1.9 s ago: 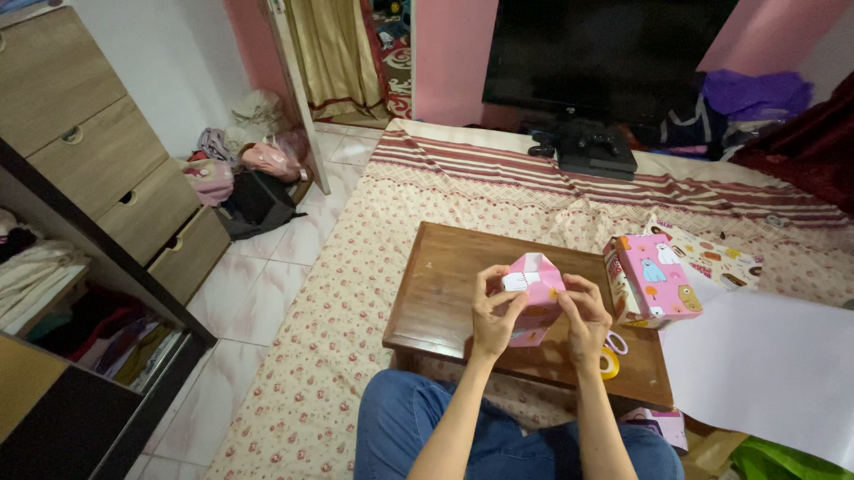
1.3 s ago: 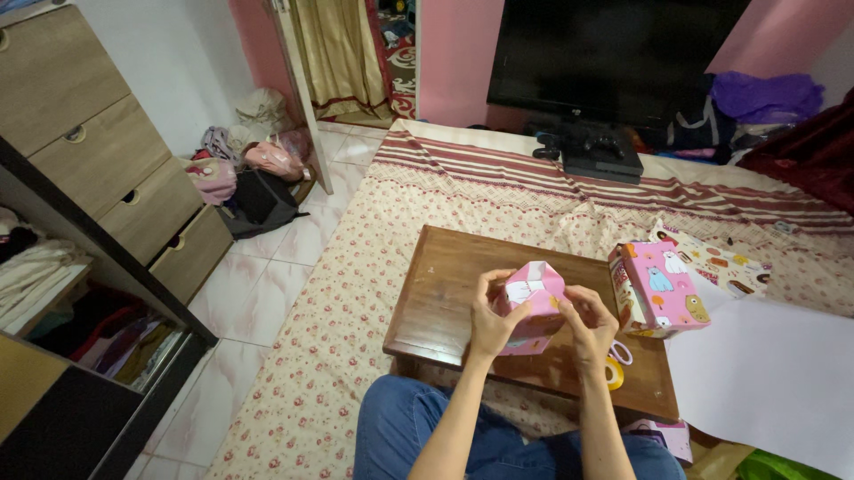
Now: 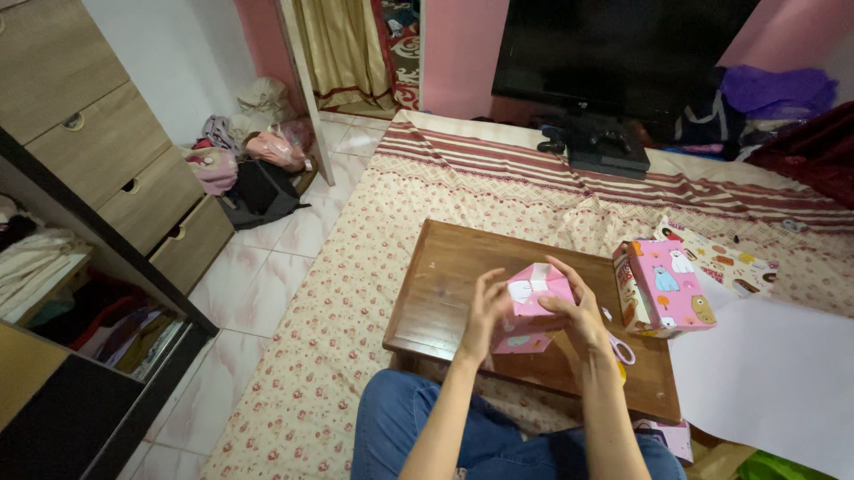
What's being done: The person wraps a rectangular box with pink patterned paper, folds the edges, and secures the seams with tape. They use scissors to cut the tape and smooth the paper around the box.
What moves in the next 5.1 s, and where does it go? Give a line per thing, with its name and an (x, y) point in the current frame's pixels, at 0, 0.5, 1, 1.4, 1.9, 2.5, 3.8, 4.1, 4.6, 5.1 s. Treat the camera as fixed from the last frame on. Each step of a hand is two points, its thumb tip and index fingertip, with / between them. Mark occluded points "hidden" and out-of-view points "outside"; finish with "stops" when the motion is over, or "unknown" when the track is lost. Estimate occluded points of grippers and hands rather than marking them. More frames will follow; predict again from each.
left hand: (520, 303)/(505, 273) (529, 295)/(518, 288) (533, 289)/(531, 281) (536, 287)/(531, 282) (538, 286)/(535, 280) (546, 278)/(536, 268) (556, 281)/(542, 271) (556, 285)/(543, 276) (559, 283)/(545, 276) (508, 284)/(514, 280)
right hand: (542, 299)/(548, 258) (543, 293)/(541, 270) (559, 286)/(547, 273) (562, 282)/(551, 277) (557, 278)/(551, 276) (563, 276)/(553, 273) (585, 259)/(579, 254) (558, 273)/(554, 269) (568, 282)/(563, 274) (568, 281)/(562, 276)

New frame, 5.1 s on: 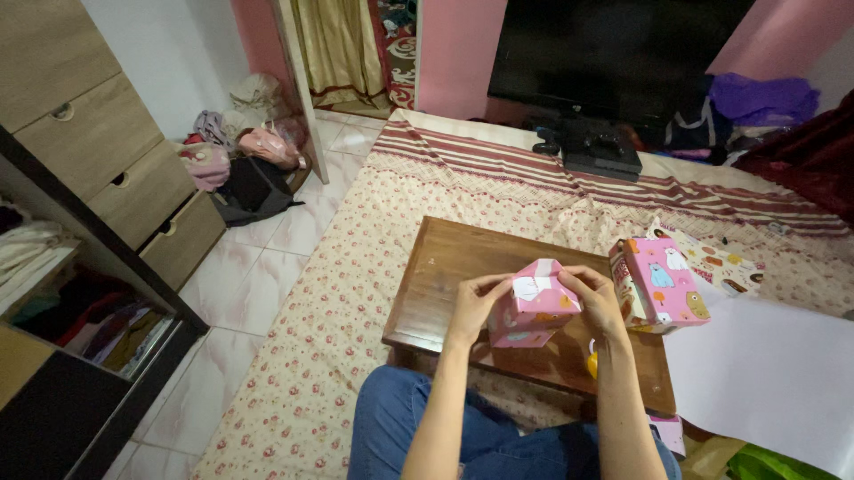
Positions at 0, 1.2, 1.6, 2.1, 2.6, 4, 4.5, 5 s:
left hand: (508, 278)/(514, 274) (521, 278)/(521, 276) (519, 279)/(520, 276) (520, 278)/(520, 274) (534, 306)/(525, 302) (539, 305)/(534, 271) (543, 311)/(542, 288) (545, 306)/(547, 297)
right hand: (565, 276)/(559, 272) (530, 275)/(525, 254) (526, 273)/(525, 266) (586, 300)/(583, 288) (573, 303)/(572, 303) (551, 283)/(546, 271) (553, 319)/(545, 287) (555, 318)/(550, 290)

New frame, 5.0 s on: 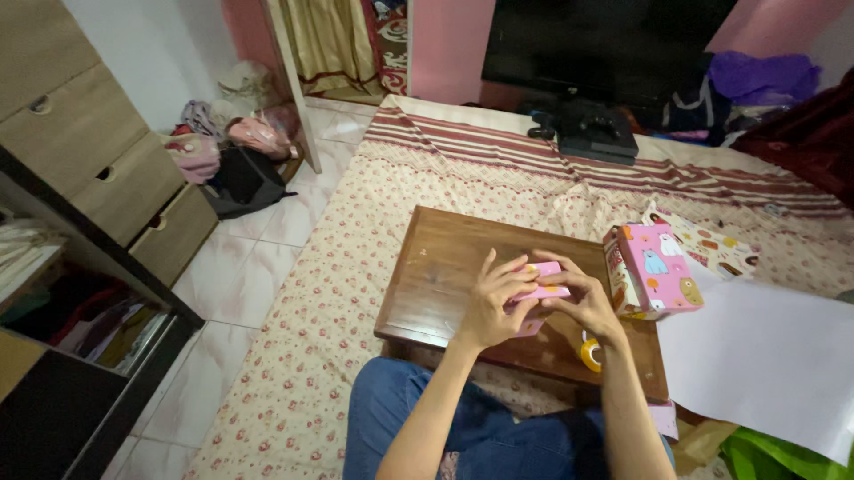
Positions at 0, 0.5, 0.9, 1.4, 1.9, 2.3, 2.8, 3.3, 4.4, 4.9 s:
small box in pink wrapping paper: (532, 296) (533, 297) (533, 296) (520, 309) stops
yellow tape roll: (592, 353) (597, 355) (601, 352) (550, 253) (525, 252) (524, 246) (526, 246) (523, 240) (525, 245) (522, 249)
left hand: (534, 300)/(534, 290) (532, 299)/(537, 289) (543, 306)/(542, 275) (522, 262)/(521, 239) (505, 241)/(507, 239) (508, 239)/(513, 240) (509, 239)/(511, 239) (515, 223)/(510, 226) (513, 232)/(523, 219) (522, 231)/(526, 231)
right hand: (544, 311)/(539, 282) (585, 368)/(622, 358) (581, 357)/(613, 343) (528, 267)/(563, 231) (513, 274)/(537, 226) (519, 270)/(537, 218) (524, 265)/(543, 231) (524, 265)/(538, 225) (530, 260)/(544, 225) (516, 269)/(531, 231)

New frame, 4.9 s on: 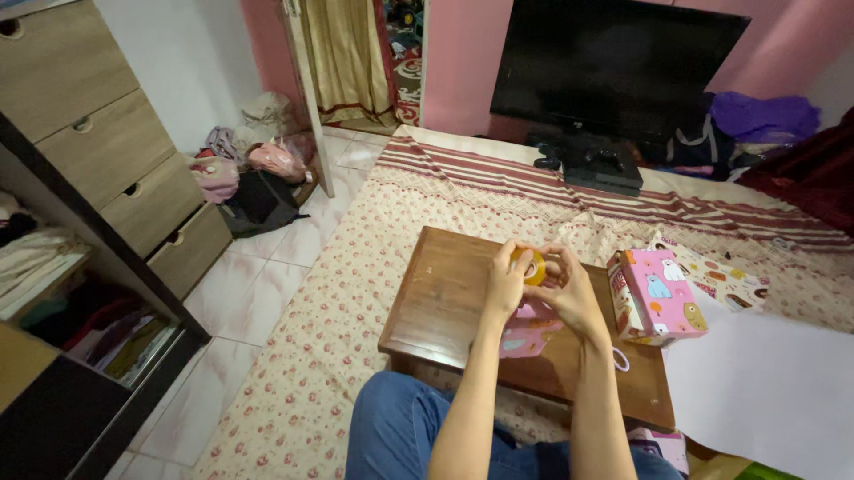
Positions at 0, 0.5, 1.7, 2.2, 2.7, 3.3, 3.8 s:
yellow tape roll: (528, 267) (525, 267) (544, 271) (534, 273) (524, 274) (521, 266) (536, 247)
left hand: (529, 251)/(533, 251) (522, 251)/(525, 253) (521, 258)/(521, 256) (519, 258)/(518, 253) (507, 260)/(509, 257) (508, 256)/(516, 250) (525, 237)/(529, 231)
right hand: (523, 287)/(538, 251) (528, 289)/(545, 266) (538, 262)/(543, 268) (528, 261)/(543, 270) (527, 299)/(530, 266) (530, 290)/(530, 266) (543, 271)/(556, 241)

